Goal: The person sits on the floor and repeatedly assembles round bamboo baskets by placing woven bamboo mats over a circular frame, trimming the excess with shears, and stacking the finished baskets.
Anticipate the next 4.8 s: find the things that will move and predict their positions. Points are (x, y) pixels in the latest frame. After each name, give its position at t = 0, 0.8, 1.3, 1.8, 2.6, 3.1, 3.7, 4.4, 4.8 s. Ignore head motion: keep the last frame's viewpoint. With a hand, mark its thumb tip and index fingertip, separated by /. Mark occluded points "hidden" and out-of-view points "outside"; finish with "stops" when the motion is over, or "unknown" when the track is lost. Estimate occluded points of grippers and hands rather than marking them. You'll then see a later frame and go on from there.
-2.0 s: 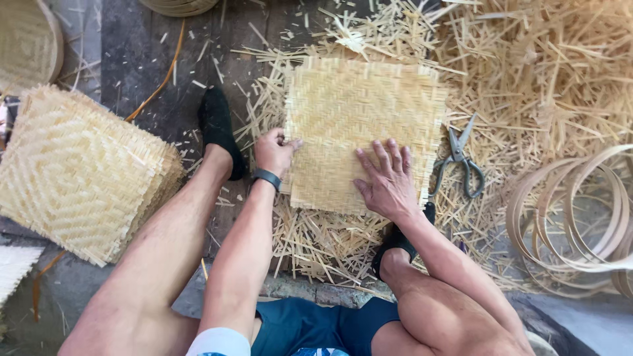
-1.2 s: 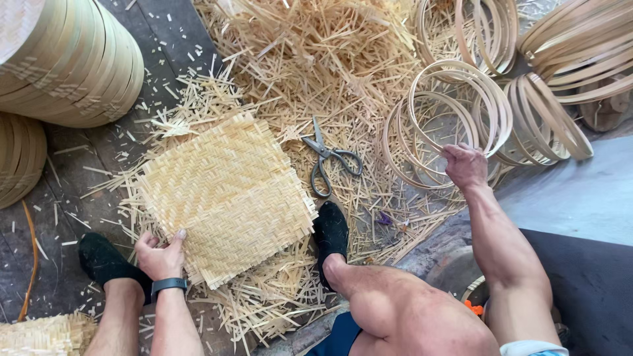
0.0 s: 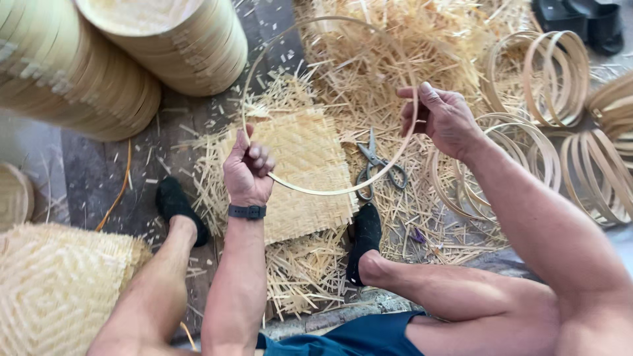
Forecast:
woven bamboo mat (basket base): (297, 173) (297, 173) (297, 173) (297, 173) (297, 173) (297, 177) (296, 179) (299, 181) (304, 198)
bamboo hoop: (329, 106) (280, 153) (276, 160) (281, 164) (283, 165) (283, 169) (281, 169) (283, 170) (285, 175)
left hand: (237, 129)/(250, 125) (205, 165)/(217, 162) (229, 185)/(223, 180) (234, 185)/(226, 182) (239, 191)/(234, 191) (260, 124)/(260, 124) (255, 128)/(253, 132) (260, 122)/(261, 124) (266, 130)/(260, 148)
right hand: (425, 83)/(400, 94) (339, 137)/(341, 121) (323, 144)/(323, 131) (325, 147)/(327, 141) (328, 152)/(333, 150) (286, 218)/(259, 188) (294, 225)/(263, 195) (273, 224)/(263, 191) (280, 123)/(285, 133)

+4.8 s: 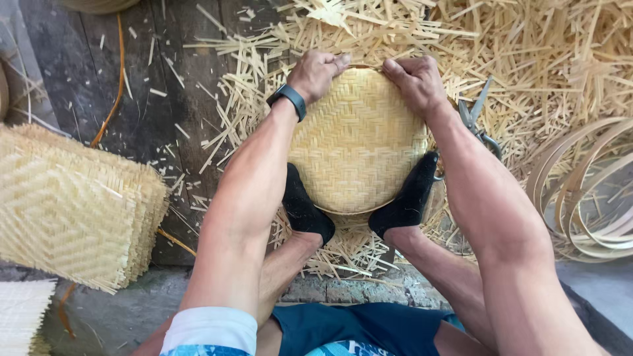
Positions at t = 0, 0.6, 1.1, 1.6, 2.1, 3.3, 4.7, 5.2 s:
woven bamboo mat (basket base): (358, 138) (354, 149) (346, 153) (354, 122) (353, 135) (355, 174) (345, 155) (345, 161)
bamboo hoop: (358, 138) (356, 146) (346, 153) (354, 124) (353, 134) (355, 171) (345, 153) (344, 158)
metal shears: (473, 129) (473, 129) (473, 129) (473, 129) (473, 129) (473, 129) (426, 144) (439, 145)
round wooden mold: hidden hidden hidden hidden (353, 137) (355, 170) (345, 153) (344, 156)
left hand: (349, 53)/(332, 78) (286, 88)/(296, 93) (287, 97)/(292, 119) (280, 119)/(275, 121) (240, 131)/(266, 115) (349, 162)/(316, 141) (380, 171)/(365, 124) (371, 186)/(380, 137)
right hand: (380, 61)/(378, 75) (302, 81)/(334, 83) (335, 76)/(353, 60) (501, 184)/(507, 169) (463, 135)/(429, 132) (429, 148)/(431, 133) (429, 160)/(451, 147) (443, 149)/(460, 142)

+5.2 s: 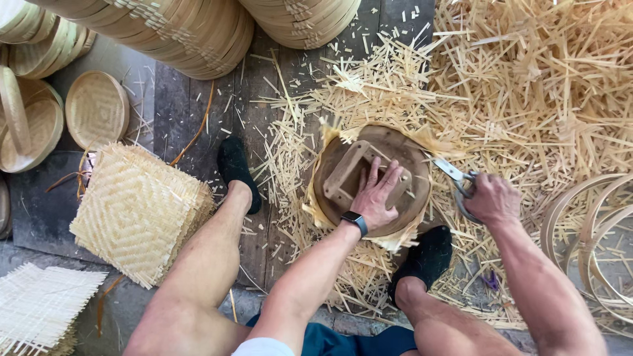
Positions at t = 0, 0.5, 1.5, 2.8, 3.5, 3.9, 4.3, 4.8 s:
metal shears: (459, 179) (460, 181) (439, 166) (441, 166) (449, 173) (442, 167) (434, 161) (439, 165)
round wooden mold: (372, 180) (376, 182) (375, 186) (377, 194) (366, 189) stops
left hand: (395, 210)/(402, 163) (382, 221)/(408, 181) (407, 214)/(384, 169) (363, 241)/(392, 201) (391, 220)/(393, 171) (377, 229)/(397, 186) (365, 227)/(399, 195) (404, 212)/(383, 170)
right hand: (465, 185)/(482, 181) (460, 189)/(482, 179) (447, 180)/(468, 163) (445, 178)/(465, 159) (459, 177)/(471, 170) (455, 178)/(466, 175) (448, 174)/(459, 165) (454, 176)/(469, 175)

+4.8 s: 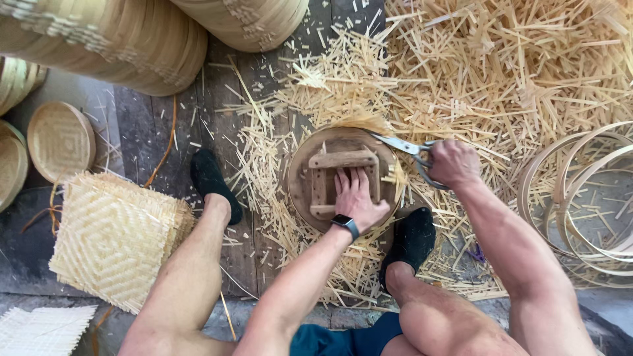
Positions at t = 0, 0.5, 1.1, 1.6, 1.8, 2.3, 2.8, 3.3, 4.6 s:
woven bamboo mat (basket base): (344, 180) (348, 183) (351, 185) (353, 188) (351, 186) (356, 193) (354, 188) (346, 191) (352, 152)
bamboo hoop: (344, 180) (348, 183) (351, 185) (353, 188) (351, 186) (356, 193) (354, 188) (346, 191) (352, 152)
metal shears: (413, 150) (437, 164) (419, 151) (425, 151) (416, 148) (474, 141) stops
round wooden mold: (343, 180) (348, 183) (351, 185) (353, 187) (354, 184) (363, 189) (361, 185) (346, 192) (361, 158)
left hand: (384, 202)/(357, 164) (383, 212)/(363, 171) (369, 229)/(371, 184) (352, 238)/(371, 197) (343, 239)/(369, 202) (379, 139)/(374, 139) (343, 124)/(337, 136) (299, 171)/(294, 170) (327, 195)/(313, 196)
right hand: (428, 159)/(444, 155) (436, 177)/(458, 155) (423, 163)/(445, 144) (429, 162)/(446, 150) (421, 159)/(441, 158) (410, 180)/(416, 178) (397, 171)/(405, 160) (406, 194)/(415, 186) (353, 169)/(359, 151)

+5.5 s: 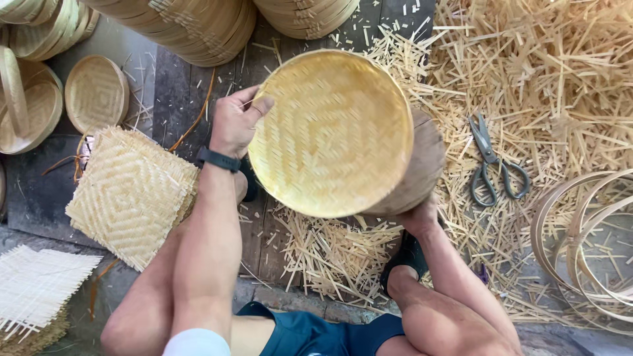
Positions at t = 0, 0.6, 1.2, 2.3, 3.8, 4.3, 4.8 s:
woven bamboo mat (basket base): (329, 133) (371, 186) (373, 208) (379, 159) outside outside hidden
bamboo hoop: (329, 133) (371, 186) (373, 208) (379, 159) outside outside hidden
metal shears: (491, 160) (482, 159) (475, 178) (505, 172) (499, 167) stops
round wooden mold: (401, 166) (357, 158) stops
left hand: (273, 100)/(273, 88) (362, 130)/(362, 121) (332, 159)/(337, 143) (362, 212)/(364, 180) outside outside (209, 222)/(169, 200)
right hand: (429, 177)/(404, 169) (476, 198)/(501, 185) (470, 193)/(493, 180) (475, 214)/(490, 206) (427, 221)/(432, 213) (426, 221)/(435, 213) (394, 210)/(387, 226)

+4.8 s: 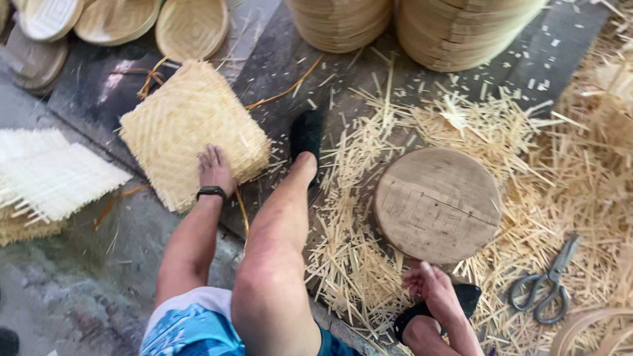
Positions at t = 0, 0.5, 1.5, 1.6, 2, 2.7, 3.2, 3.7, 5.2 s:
square woven bamboo mats: (191, 133) (209, 135) (223, 127) (223, 113) (432, 208) (420, 201) (463, 232) (423, 205) (439, 240)
coarse woven bamboo mat: hidden hidden (266, 161) (252, 139) stops
bamboo hoop: outside outside outside outside outside outside outside outside (489, 177)
left hand: (240, 186)/(216, 147) (250, 153)/(249, 151) (241, 144)/(243, 142) (240, 125)/(238, 125) (386, 252)/(396, 241) (367, 183)/(359, 180) (428, 263)/(429, 257) (364, 187)/(355, 180) (389, 151)/(410, 170)
right hand: (425, 263)/(409, 274) (430, 269)/(421, 267) (443, 271)/(434, 267) (449, 271)/(439, 266) (498, 251)/(481, 240) (438, 233)/(471, 219) (411, 235)/(428, 211) (445, 239)/(466, 221) outside

